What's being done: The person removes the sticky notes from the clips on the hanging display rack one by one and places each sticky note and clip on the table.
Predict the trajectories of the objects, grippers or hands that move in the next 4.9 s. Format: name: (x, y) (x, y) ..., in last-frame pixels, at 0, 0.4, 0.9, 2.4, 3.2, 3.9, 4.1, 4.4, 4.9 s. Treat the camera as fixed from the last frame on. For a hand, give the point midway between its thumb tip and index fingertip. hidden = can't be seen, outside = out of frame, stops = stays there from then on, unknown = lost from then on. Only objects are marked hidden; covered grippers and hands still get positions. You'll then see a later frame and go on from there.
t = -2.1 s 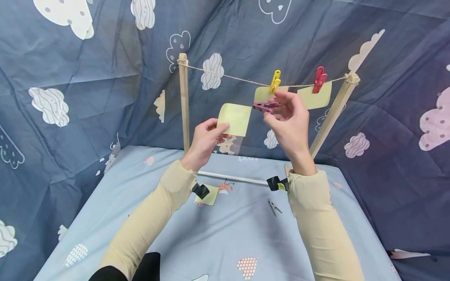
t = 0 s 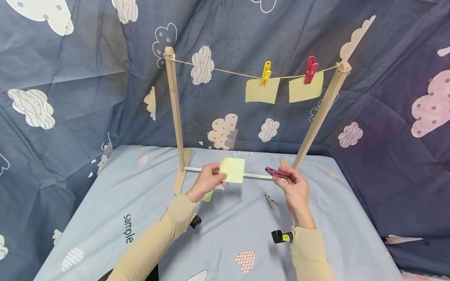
purple clothespin: (276, 173) (275, 182) (274, 193) (264, 219) stops
yellow sticky note: (232, 170) (231, 178) (233, 188) (235, 201) stops
left hand: (233, 174) (233, 181) (235, 191) (235, 202) (234, 205) (227, 186) (222, 176) (219, 159) (223, 136)
right hand: (283, 174) (283, 181) (281, 194) (273, 221) (273, 220) (293, 196) (299, 186) (307, 168) (311, 132)

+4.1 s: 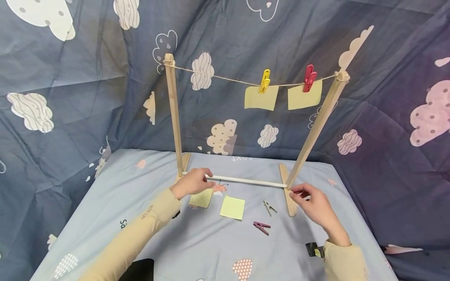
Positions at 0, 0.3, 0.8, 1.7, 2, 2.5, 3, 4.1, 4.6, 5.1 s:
left hand: (220, 182) (217, 165) (221, 142) (239, 118) (243, 115) (248, 110) (255, 108) (260, 111) stops
right hand: (298, 192) (305, 175) (309, 139) (290, 96) (289, 87) (280, 76) (273, 74) stops

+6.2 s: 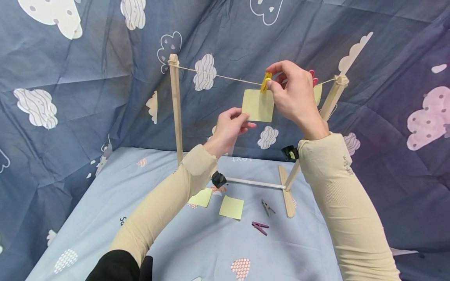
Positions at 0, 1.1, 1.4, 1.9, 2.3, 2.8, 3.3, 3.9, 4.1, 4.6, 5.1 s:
yellow clothespin: (266, 82) (268, 75) (268, 75) (267, 75) (270, 72) (273, 72) (273, 73) (274, 76) (276, 79) (281, 83) (293, 85)
yellow sticky note: (257, 105) (256, 107) (256, 107) (254, 107) (252, 108) (250, 109) (247, 110) (244, 112) (243, 112) (233, 112) (223, 114)
left hand: (257, 114) (254, 114) (254, 114) (254, 115) (252, 116) (250, 116) (249, 118) (246, 118) (244, 119) (236, 119) (228, 120)
right hand: (276, 75) (279, 68) (279, 68) (279, 67) (282, 64) (286, 62) (287, 62) (287, 72) (289, 74) (292, 83) (301, 85)

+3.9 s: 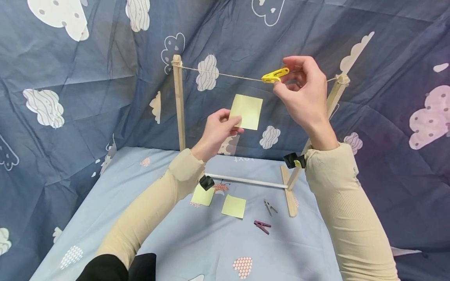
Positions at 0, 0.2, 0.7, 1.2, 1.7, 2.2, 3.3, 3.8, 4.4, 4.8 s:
yellow clothespin: (275, 76) (278, 78) (282, 82) (294, 85) (299, 92) (289, 116) (280, 157) (270, 173) (260, 196) (254, 214)
yellow sticky note: (246, 112) (245, 112) (236, 112) (225, 114) (217, 118) (208, 132) (202, 172) (202, 191) (203, 211) (204, 216)
left hand: (247, 117) (245, 118) (238, 119) (230, 119) (223, 123) (214, 138) (203, 177) (201, 195) (202, 209) (204, 214)
right hand: (288, 72) (290, 73) (293, 82) (302, 85) (307, 91) (299, 114) (290, 159) (280, 173) (271, 198) (265, 215)

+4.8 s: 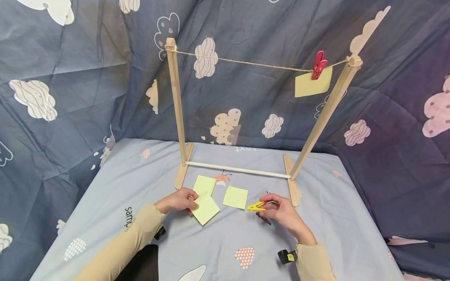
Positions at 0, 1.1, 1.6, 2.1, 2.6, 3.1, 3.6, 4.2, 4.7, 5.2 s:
yellow clothespin: (256, 207) (246, 227) (245, 229) stops
left hand: (205, 207) (204, 213) (204, 214) (205, 215) (204, 214) (205, 215) (205, 215) (204, 214) (208, 193) (222, 153)
right hand: (267, 208) (256, 226) (256, 229) (257, 230) (256, 231) (257, 231) (262, 225) (270, 219) (286, 192) (319, 128)

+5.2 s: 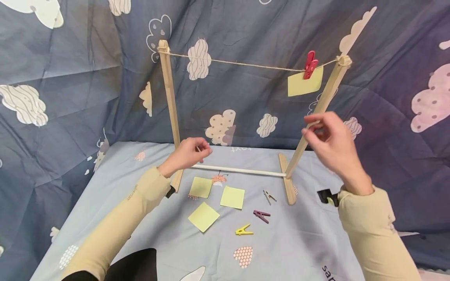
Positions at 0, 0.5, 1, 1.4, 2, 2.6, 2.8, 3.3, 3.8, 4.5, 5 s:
red clothespin: (310, 65) (310, 65) (311, 61) (309, 63) (298, 69) (292, 72) (291, 72) (292, 73) (292, 73) (291, 73) (294, 68)
yellow sticky note: (305, 82) (305, 82) (305, 82) (299, 85) (284, 88) (279, 92) (280, 92) (280, 92) (280, 92) (278, 94) (278, 97)
left hand: (218, 153) (236, 125) (249, 112) (258, 109) (270, 104) (277, 103) (278, 104) (276, 102) (274, 102) (273, 104) (272, 106)
right hand: (312, 126) (326, 70) (319, 54) (315, 57) (307, 62) (300, 65) (300, 66) (302, 68) (302, 70) (303, 68) (306, 63)

